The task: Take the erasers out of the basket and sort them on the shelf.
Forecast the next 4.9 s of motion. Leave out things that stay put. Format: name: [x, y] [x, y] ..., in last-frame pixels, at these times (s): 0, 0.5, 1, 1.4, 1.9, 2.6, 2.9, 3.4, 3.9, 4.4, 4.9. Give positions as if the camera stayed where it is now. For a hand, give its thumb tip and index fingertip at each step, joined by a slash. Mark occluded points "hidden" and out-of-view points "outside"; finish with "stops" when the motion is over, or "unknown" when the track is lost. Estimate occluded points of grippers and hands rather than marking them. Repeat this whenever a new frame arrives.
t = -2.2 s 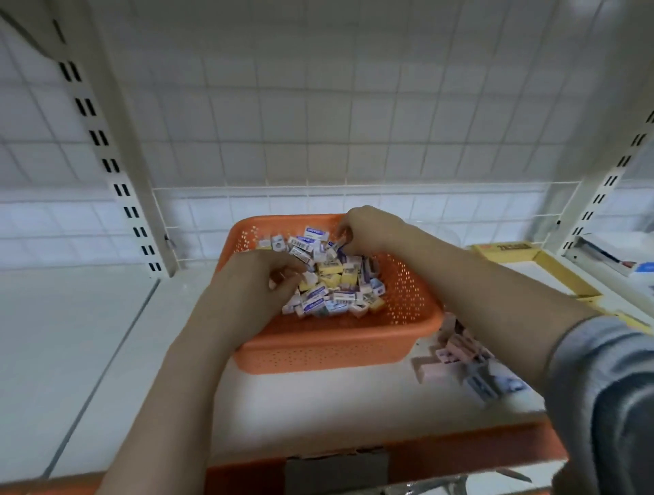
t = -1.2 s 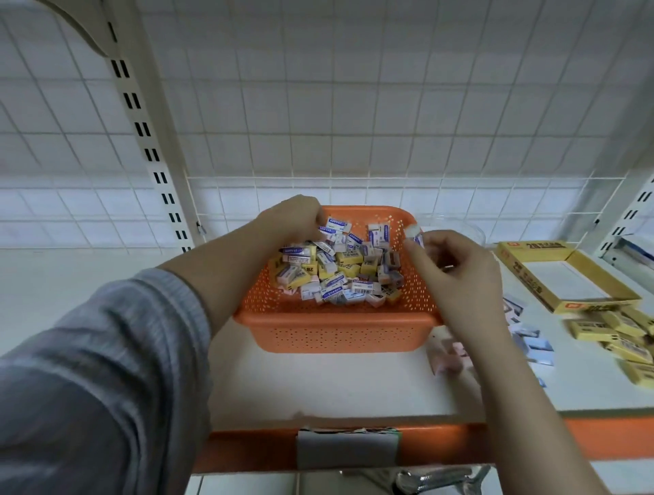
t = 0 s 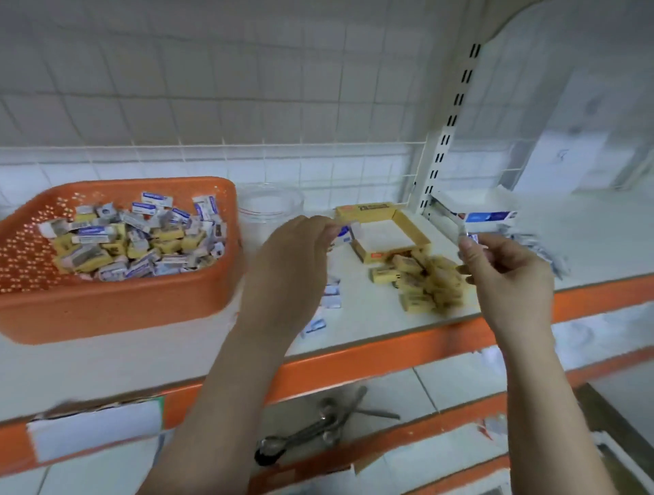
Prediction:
white eraser with blue label: [469, 240] [559, 266] [560, 266] [560, 266] hidden hidden hidden hidden hidden hidden hidden
white eraser with blue label: [342, 234] [518, 257] [532, 228] [533, 234] hidden hidden hidden hidden hidden hidden hidden
white eraser with blue label: [156, 199] [156, 199] [156, 199] [156, 199] [156, 199] [156, 199] [156, 199] [157, 198] [154, 156] [179, 195] [253, 192]
left hand: [330, 220]/[331, 227] [499, 241]/[493, 248] [536, 224]/[529, 223] [542, 236]/[539, 228] [437, 205]/[442, 207] [60, 246]/[84, 243] [48, 251]/[73, 240] [55, 250]/[80, 243] [74, 186]/[82, 191] [81, 197]/[80, 197] [132, 200]/[147, 196]
right hand: [462, 235]/[461, 238] [566, 247]/[572, 268] [611, 275]/[598, 264] [595, 289]/[585, 281] [568, 229]/[570, 210] [187, 188]/[190, 179] [165, 203]/[168, 198] [163, 202]/[174, 197] [151, 160]/[161, 162] [178, 196]/[182, 197] [249, 193]/[249, 193]

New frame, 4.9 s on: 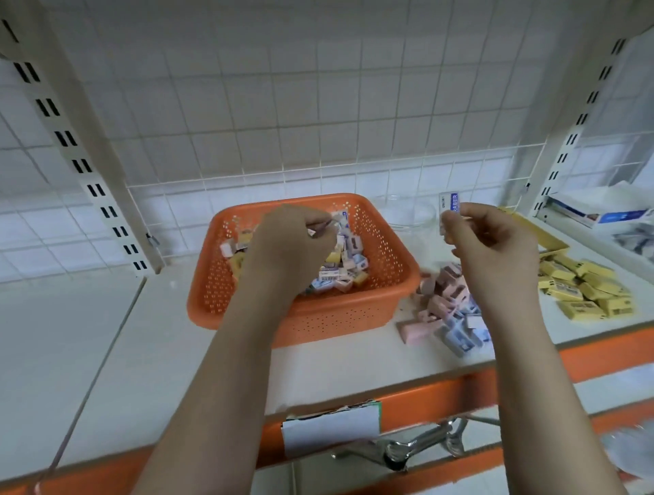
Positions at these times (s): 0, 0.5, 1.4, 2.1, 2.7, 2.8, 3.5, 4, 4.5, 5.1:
white eraser with blue label: [450, 209] outside outside hidden hidden hidden hidden hidden hidden hidden
white eraser with blue label: [325, 227] [605, 252] outside hidden hidden hidden hidden hidden hidden hidden
white eraser with blue label: hidden hidden hidden hidden hidden hidden [334, 214] [390, 208] [421, 208] outside
white eraser with blue label: hidden hidden hidden hidden hidden hidden hidden hidden [332, 206] [547, 234]
left hand: [333, 222]/[336, 218] [614, 249]/[605, 243] outside [543, 220]/[545, 224] [285, 251]/[295, 248] [278, 257]/[289, 254] [271, 238]/[276, 248] [315, 233]/[299, 228] [331, 211]/[331, 207] [558, 235]/[551, 224]
right hand: [447, 210]/[444, 210] outside outside outside/[646, 238] [339, 228]/[334, 218] [332, 256]/[329, 240] [329, 225]/[324, 222] [392, 218]/[387, 198] [425, 216]/[412, 205] outside

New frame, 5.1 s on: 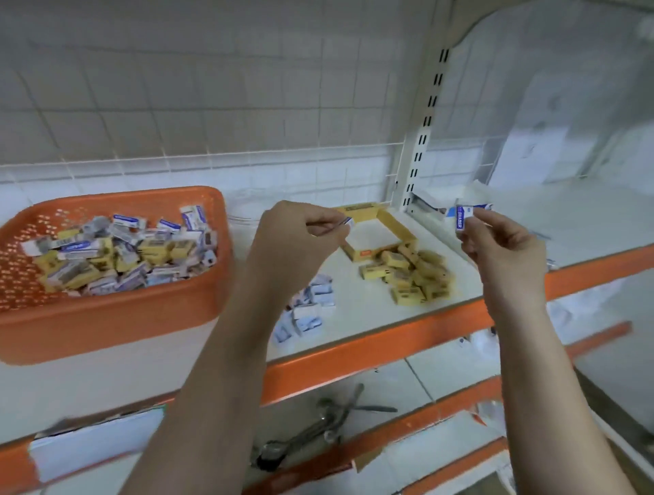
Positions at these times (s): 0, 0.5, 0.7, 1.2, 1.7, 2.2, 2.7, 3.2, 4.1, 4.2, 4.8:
white eraser with blue label: [463, 217] [528, 238] [534, 239] hidden hidden hidden hidden hidden hidden hidden hidden
white eraser with blue label: [342, 223] [490, 243] [498, 242] [504, 212] hidden hidden hidden hidden hidden hidden hidden
yellow 2B eraser: hidden hidden hidden hidden hidden hidden hidden hidden [184, 198] [204, 210] [282, 206]
yellow 2B eraser: hidden hidden hidden hidden hidden hidden hidden hidden hidden [161, 251] [159, 191]
left hand: [347, 223]/[348, 213] [495, 244]/[491, 236] [503, 242]/[500, 235] [510, 220]/[504, 207] [490, 211]/[492, 211] [450, 225]/[453, 222] [211, 235]/[220, 230] [63, 253]/[79, 257] [150, 240]/[159, 224] [160, 250]/[169, 232] [162, 186]/[172, 187]
right hand: [470, 222]/[468, 212] [537, 231]/[530, 236] [551, 235]/[542, 239] [580, 250]/[563, 248] [521, 232]/[518, 215] [492, 228]/[481, 220] [333, 192]/[328, 190] [170, 257]/[176, 241] [199, 197]/[171, 184] [208, 221]/[196, 195] [278, 210]/[292, 188]

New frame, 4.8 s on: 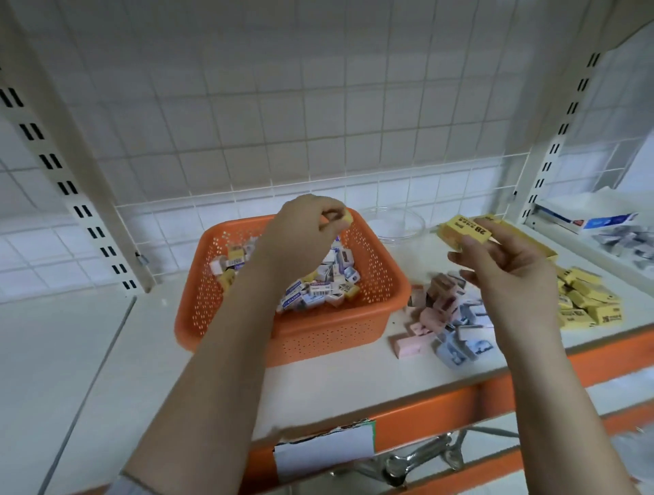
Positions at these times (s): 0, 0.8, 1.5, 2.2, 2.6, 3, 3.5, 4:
yellow 2B eraser: [467, 231] [588, 268] hidden hidden hidden hidden hidden hidden
yellow 2B eraser: [341, 217] [556, 300] [541, 299] hidden hidden hidden hidden hidden
white eraser with blue label: hidden hidden hidden hidden hidden hidden [349, 217] [427, 229]
left hand: [349, 213]/[349, 213] [568, 301]/[547, 276] [551, 302]/[536, 288] [339, 253]/[342, 244] [261, 259]/[270, 254] [268, 264]/[274, 267] [304, 263]/[305, 262] [324, 298]/[324, 283]
right hand: [467, 235]/[476, 212] [585, 261]/[581, 262] [633, 266]/[615, 255] [496, 243]/[481, 233] [331, 239]/[324, 236] [347, 281]/[328, 270] [346, 225]/[354, 227] [420, 238]/[417, 243]

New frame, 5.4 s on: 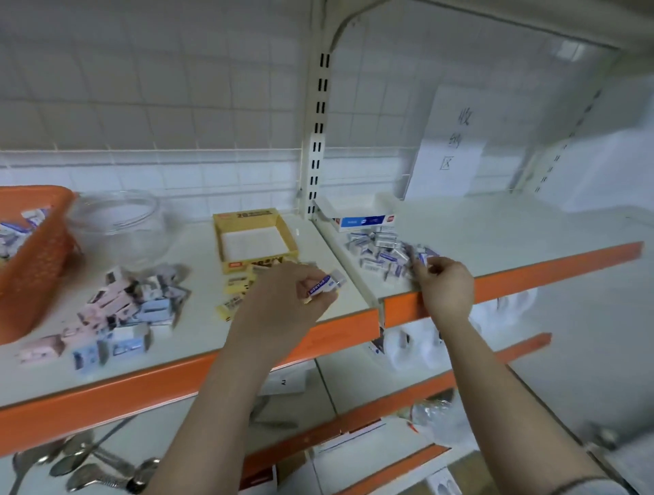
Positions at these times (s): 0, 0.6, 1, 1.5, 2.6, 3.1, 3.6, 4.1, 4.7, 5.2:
white eraser with blue label: [420, 257] [414, 278] [414, 278] hidden hidden hidden hidden hidden hidden hidden
white eraser with blue label: [324, 286] [385, 231] [390, 238] hidden hidden hidden hidden hidden hidden hidden
white eraser with blue label: hidden hidden hidden hidden hidden hidden outside outside outside [223, 259]
white eraser with blue label: hidden hidden hidden hidden hidden hidden hidden hidden outside [53, 247]
left hand: [336, 289]/[336, 280] [389, 236]/[388, 224] [377, 240]/[381, 236] [212, 233]/[225, 228] outside outside outside outside outside [35, 232]/[62, 226]
right hand: [415, 255]/[425, 281] [446, 295]/[449, 285] [449, 301]/[445, 291] [378, 281]/[390, 274] outside outside outside outside outside [238, 250]/[232, 257]

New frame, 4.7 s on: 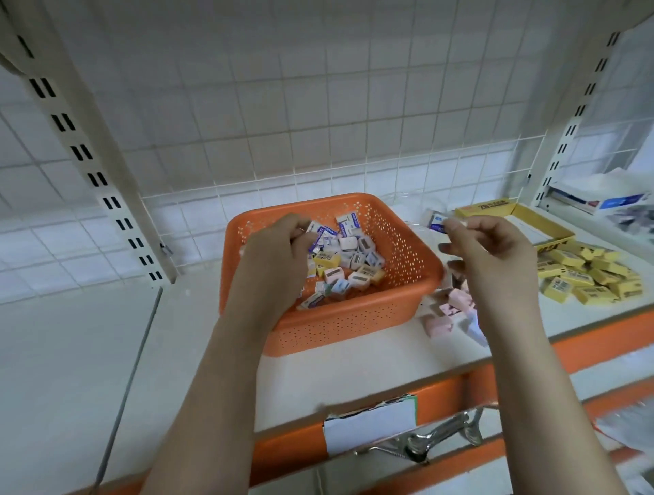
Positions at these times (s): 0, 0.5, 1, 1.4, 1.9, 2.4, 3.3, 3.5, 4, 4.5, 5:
white eraser with blue label: [439, 221] outside outside outside hidden hidden hidden hidden hidden hidden hidden
white eraser with blue label: [312, 229] [490, 237] outside outside outside hidden hidden hidden hidden hidden hidden
yellow 2B eraser: hidden hidden hidden hidden hidden hidden hidden hidden [343, 230] [390, 229] [417, 224]
left hand: [310, 225]/[312, 211] [486, 225]/[487, 219] outside outside outside [620, 210]/[620, 210] [297, 261]/[304, 249] [294, 259]/[298, 249] [287, 249]/[289, 240] [291, 225]/[278, 223] [313, 209]/[309, 193]
right hand: [446, 218]/[455, 224] outside outside outside outside outside [326, 229]/[326, 227] [325, 265]/[330, 249] [345, 236]/[355, 229] [384, 237]/[399, 231] [405, 233]/[418, 227]

